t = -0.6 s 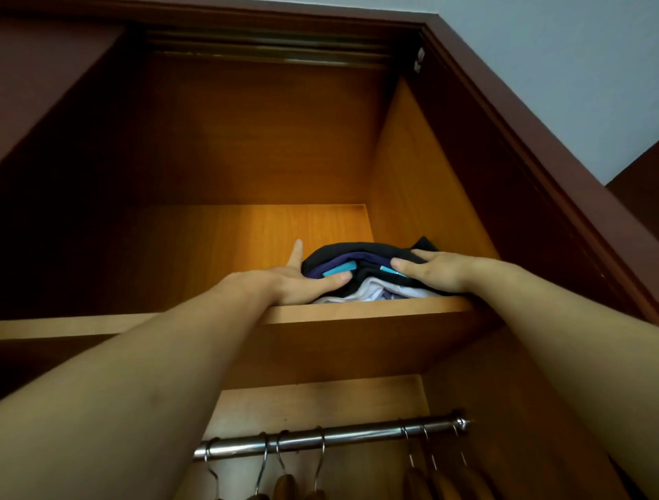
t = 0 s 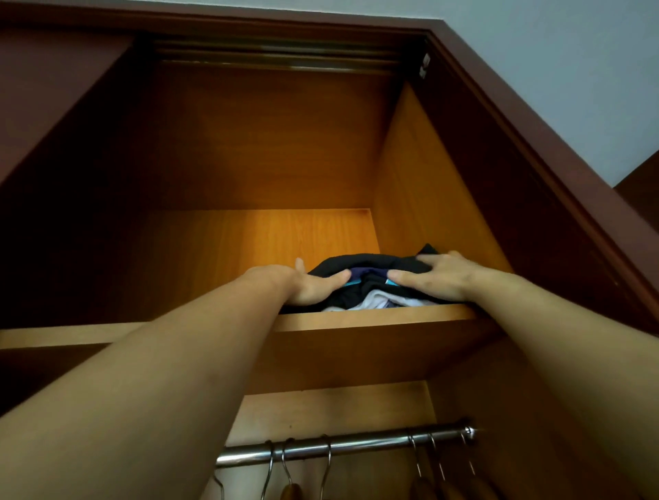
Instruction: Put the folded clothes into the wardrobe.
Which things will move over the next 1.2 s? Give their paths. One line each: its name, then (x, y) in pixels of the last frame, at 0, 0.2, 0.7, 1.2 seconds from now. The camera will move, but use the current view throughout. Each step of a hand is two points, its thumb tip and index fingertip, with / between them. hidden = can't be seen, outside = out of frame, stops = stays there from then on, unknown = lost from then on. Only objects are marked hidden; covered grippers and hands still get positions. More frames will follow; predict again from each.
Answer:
stack of folded dark clothes: (369, 282) (371, 284) (384, 285) (384, 286)
left hand: (353, 269)/(299, 257) (378, 271)/(354, 231) (378, 278)/(354, 260) (371, 264)/(340, 255)
right hand: (378, 275)/(410, 257) (370, 279)/(383, 253) (381, 272)/(384, 272) (394, 258)/(403, 266)

